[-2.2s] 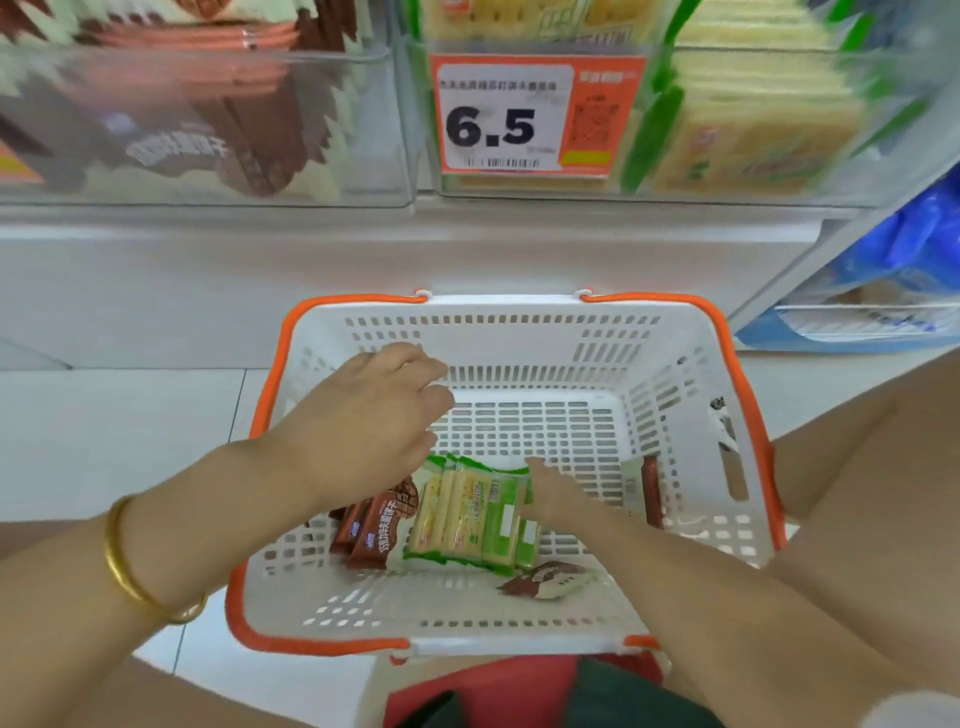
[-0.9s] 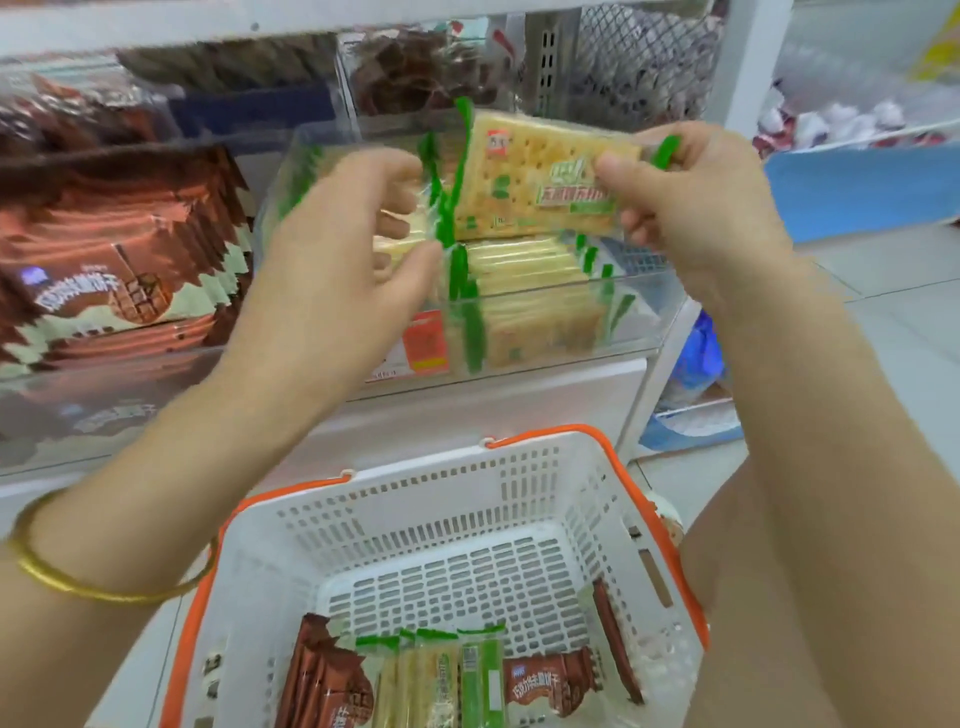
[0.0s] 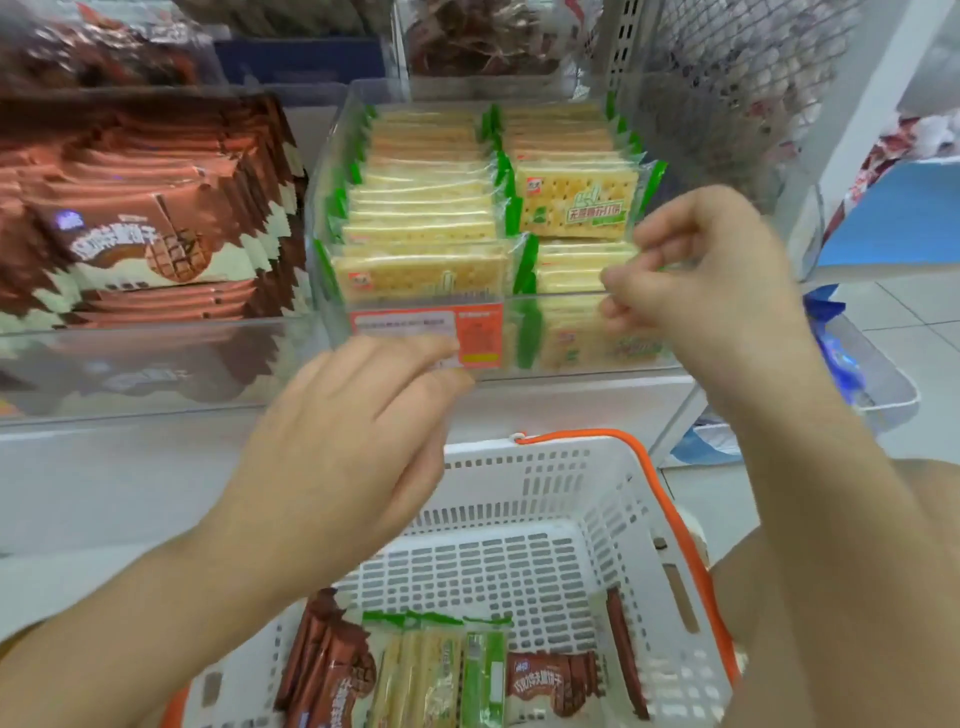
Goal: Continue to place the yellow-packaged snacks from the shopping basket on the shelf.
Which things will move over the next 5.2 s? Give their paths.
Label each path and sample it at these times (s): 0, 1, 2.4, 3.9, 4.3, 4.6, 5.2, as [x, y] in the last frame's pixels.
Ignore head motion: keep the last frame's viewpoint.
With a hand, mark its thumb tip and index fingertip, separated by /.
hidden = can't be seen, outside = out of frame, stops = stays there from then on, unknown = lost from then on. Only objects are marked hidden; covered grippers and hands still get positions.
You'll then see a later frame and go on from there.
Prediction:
yellow cracker packet: [483, 678] [467, 563] [572, 220] [551, 232] [551, 232] hidden hidden
yellow cracker packet: [441, 678] [441, 678] [441, 678] [470, 542] [662, 220] [576, 230] [580, 230]
left hand: [434, 400]/[453, 360] [434, 651]/[438, 538] [469, 326]/[486, 245] [440, 562]/[448, 509] [497, 296]/[472, 231] [484, 325]/[462, 258] [471, 324]/[463, 244]
right hand: [613, 258]/[652, 222] [460, 547]/[474, 551] [600, 216]/[644, 174] [483, 531]/[490, 492] [668, 224]/[732, 183] [588, 217]/[642, 179] [608, 215]/[684, 165]

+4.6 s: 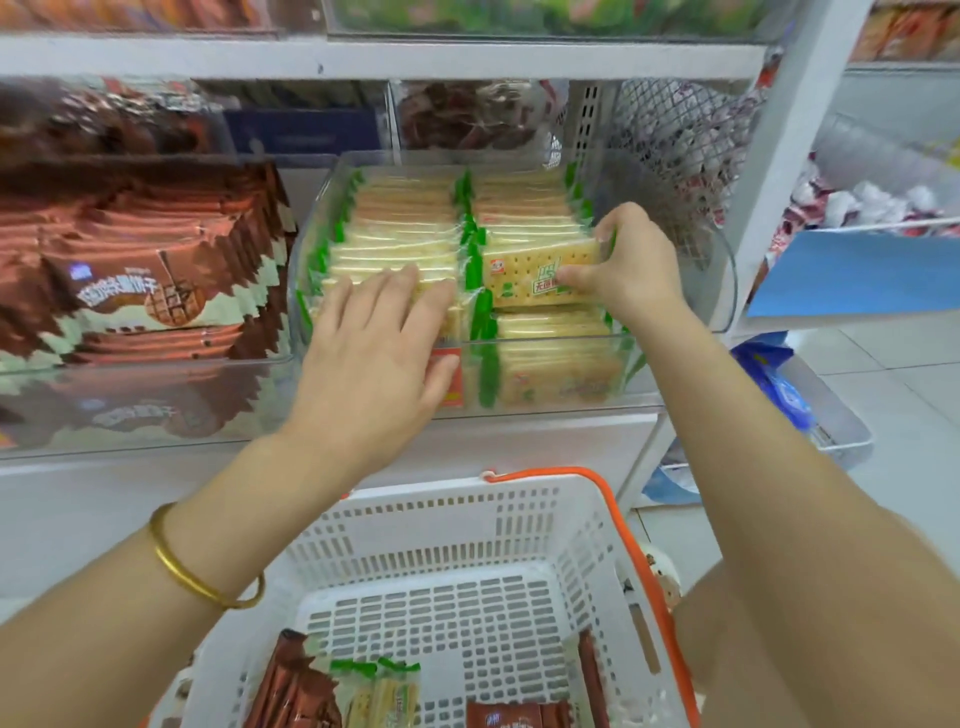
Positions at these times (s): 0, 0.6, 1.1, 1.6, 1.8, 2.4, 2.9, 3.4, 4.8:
yellow cracker packet: [394, 699] [394, 699] [394, 699] outside [318, 664] [460, 506] [548, 275] [549, 287] [536, 299]
yellow cracker packet: [362, 702] [362, 702] [362, 702] [362, 702] [362, 702] [362, 702] [362, 702] [362, 702] [389, 561]
left hand: [449, 356]/[434, 297] [439, 355]/[435, 285] [295, 629]/[308, 588] [299, 609]/[307, 574] [327, 608]/[333, 571] [435, 484]/[445, 433] [473, 349]/[471, 271] [454, 349]/[465, 279] [374, 572]/[377, 545]
right hand: [549, 263]/[596, 232] [566, 263]/[630, 222] [397, 674]/[396, 627] outside/[400, 710] [396, 638]/[400, 626] [523, 464]/[526, 431] [582, 270]/[605, 248] [597, 275]/[649, 241] [429, 530]/[441, 525]

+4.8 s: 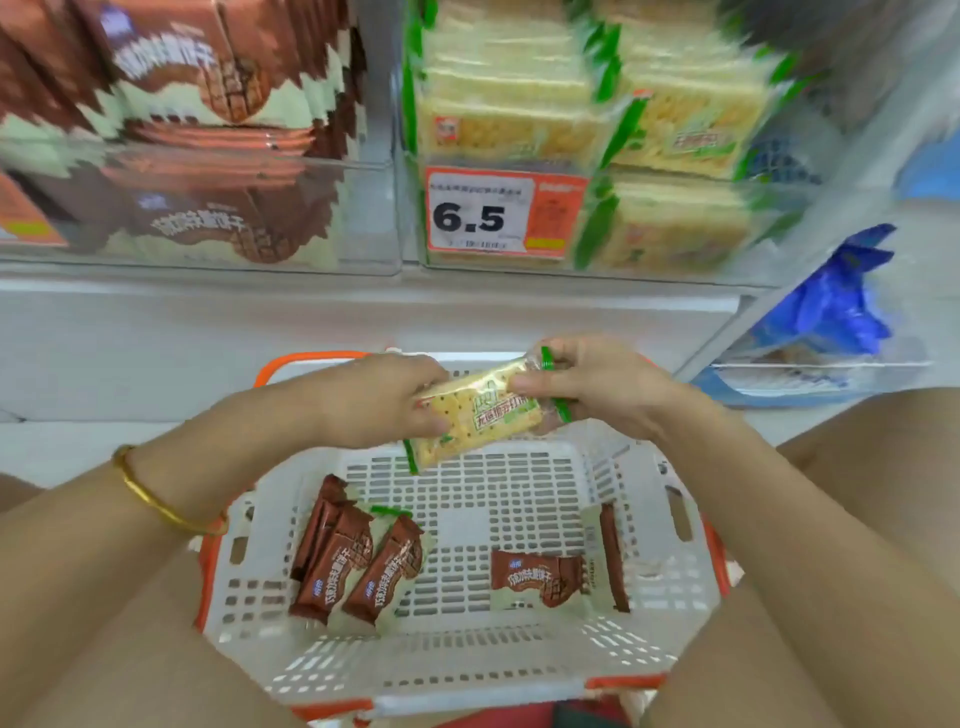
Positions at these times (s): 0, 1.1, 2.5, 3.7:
yellow cracker packet: [480, 408] [679, 140] hidden hidden
yellow cracker packet: [389, 513] [389, 513] [409, 519] [781, 118]
left hand: [457, 419]/[453, 397] [613, 192]/[653, 95] [343, 447]/[346, 427] [717, 69]/[734, 24]
right hand: [513, 386]/[524, 384] [744, 128]/[842, 74] [407, 518]/[417, 520] [814, 104]/[848, 74]

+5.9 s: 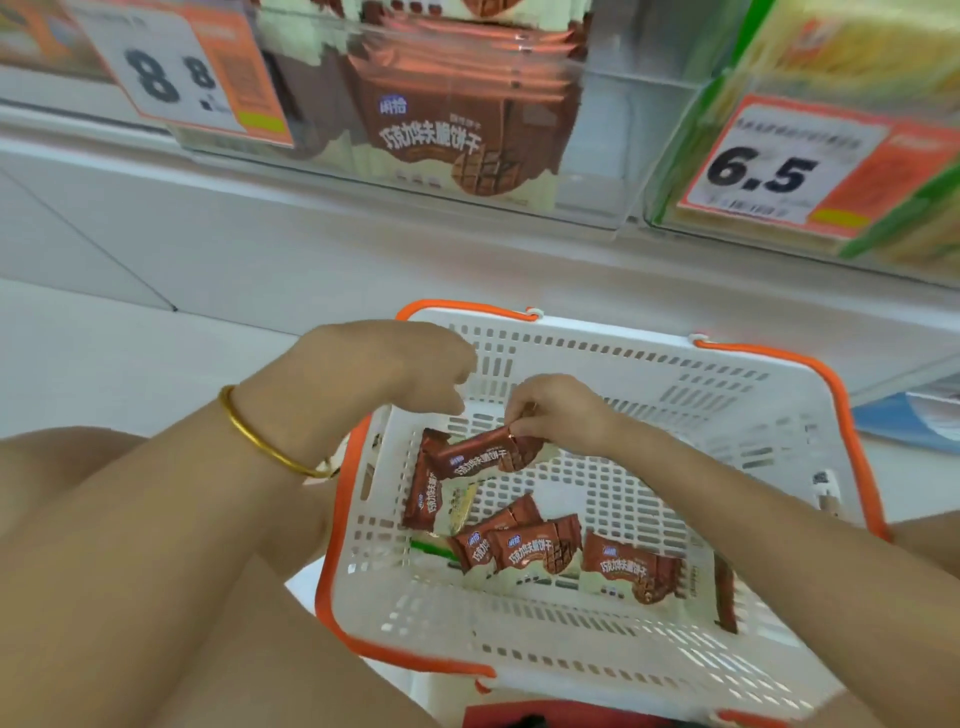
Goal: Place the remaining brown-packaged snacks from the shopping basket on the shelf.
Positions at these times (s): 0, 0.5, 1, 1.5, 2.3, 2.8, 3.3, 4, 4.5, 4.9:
brown chocolate waffle packet: [487, 455] [546, 234] outside outside outside outside outside outside hidden hidden
brown chocolate waffle packet: [720, 591] [720, 591] [720, 591] [720, 591] [720, 591] [698, 577] [660, 575] [576, 310] outside outside
left hand: [471, 392]/[464, 368] [499, 204]/[490, 183] [369, 120]/[369, 24] [429, 157]/[454, 76] [436, 170]/[482, 109] [542, 469]/[573, 455] [554, 444]/[576, 420] [500, 276]/[502, 255] [399, 119]/[399, 16] [394, 118]/[420, 32]
right hand: [511, 426]/[509, 426] [575, 226]/[585, 191] outside outside [558, 11]/outside [679, 552]/[663, 531] [653, 529]/[663, 532] [593, 307]/[609, 277] outside outside

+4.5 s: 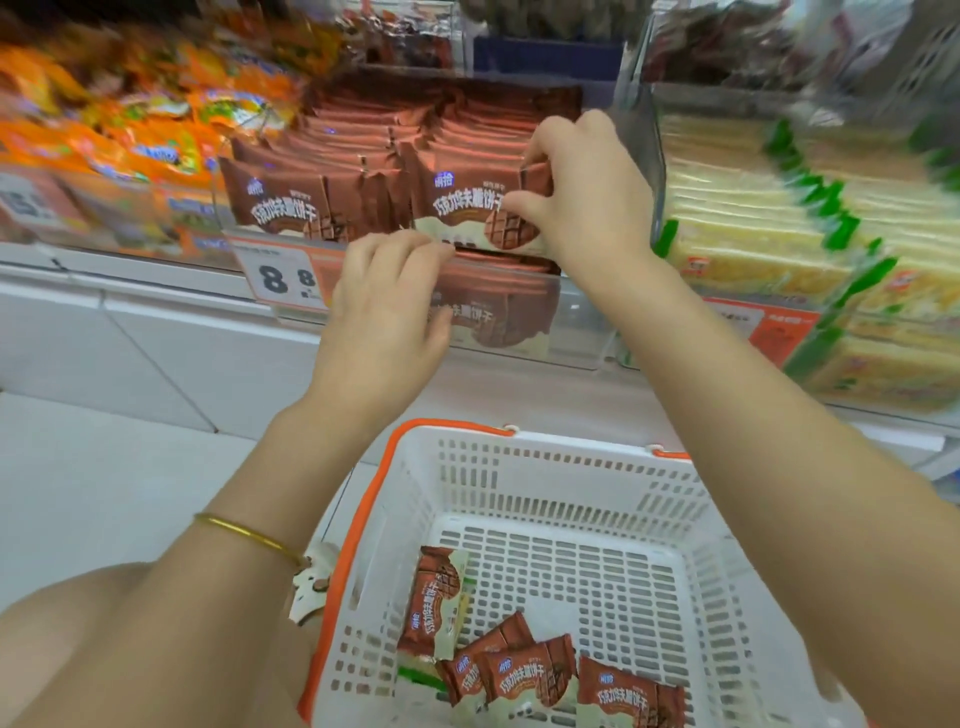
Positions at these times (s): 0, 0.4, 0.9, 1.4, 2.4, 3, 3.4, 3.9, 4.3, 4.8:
brown chocolate waffle packet: [480, 203] [478, 208] hidden hidden [491, 219] hidden hidden hidden hidden hidden
brown chocolate waffle packet: [630, 698] [630, 698] [630, 698] [620, 710] [558, 470] [469, 214] [466, 210] [471, 212] stops
brown chocolate waffle packet: [530, 677] [530, 677] [530, 677] [530, 677] [530, 677] [530, 677] [530, 677] [530, 677] [524, 675] [506, 301]
left hand: [436, 308]/[438, 252] [435, 312]/[452, 265] [536, 562]/[551, 536] [550, 567]/[559, 541] [528, 410]/[537, 408] [428, 307]/[427, 250] [446, 335]/[463, 302] [517, 518]/[520, 497] [517, 521]/[519, 500] [415, 245]/[416, 216]
right hand: [504, 185]/[534, 148] [515, 200]/[554, 129] [625, 655]/[617, 616] [639, 721]/[633, 683] [569, 474]/[577, 454] [487, 196]/[507, 151] [530, 231]/[545, 193] [549, 687]/[535, 619] [537, 667]/[538, 659] [534, 307]/[518, 263]

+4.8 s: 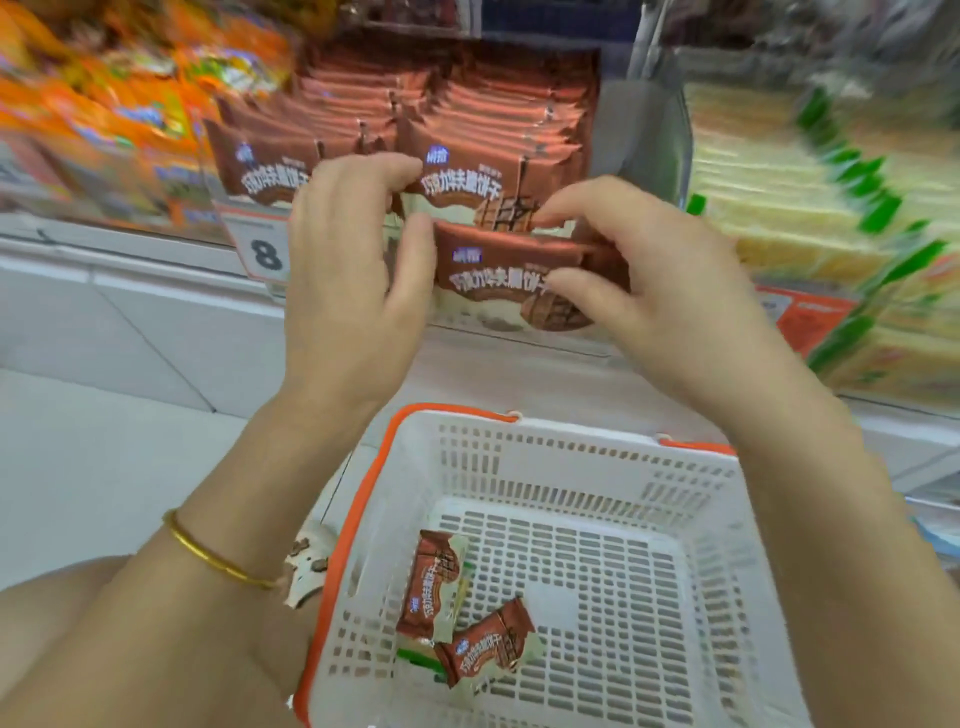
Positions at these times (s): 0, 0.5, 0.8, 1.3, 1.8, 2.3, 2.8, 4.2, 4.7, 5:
brown chocolate waffle packet: [518, 281] [465, 194] [466, 191] [478, 190] [478, 190] [478, 190] [478, 190] hidden hidden hidden
brown chocolate waffle packet: [489, 645] [489, 645] [489, 645] [489, 645] [479, 646] [499, 679] [499, 472] [484, 212] stops
brown chocolate waffle packet: [434, 585] [434, 585] [434, 585] [434, 585] [434, 585] [434, 585] [434, 585] [434, 585] [411, 603] [414, 526]
left hand: [417, 218]/[420, 185] [445, 278]/[432, 224] [440, 288]/[433, 223] [461, 378]/[467, 352] [471, 510]/[469, 486] [476, 499]/[476, 475] [491, 462]/[502, 420] [400, 497]/[411, 473] [398, 490]/[405, 472] [418, 475]/[417, 440]
right hand: [547, 288]/[530, 239] [492, 178]/[493, 135] [511, 174]/[501, 137] [531, 376]/[510, 357] [520, 646]/[491, 590] [529, 678]/[520, 634] [508, 482]/[502, 471] [449, 574]/[443, 528] [431, 586]/[446, 560] [454, 517]/[455, 496]

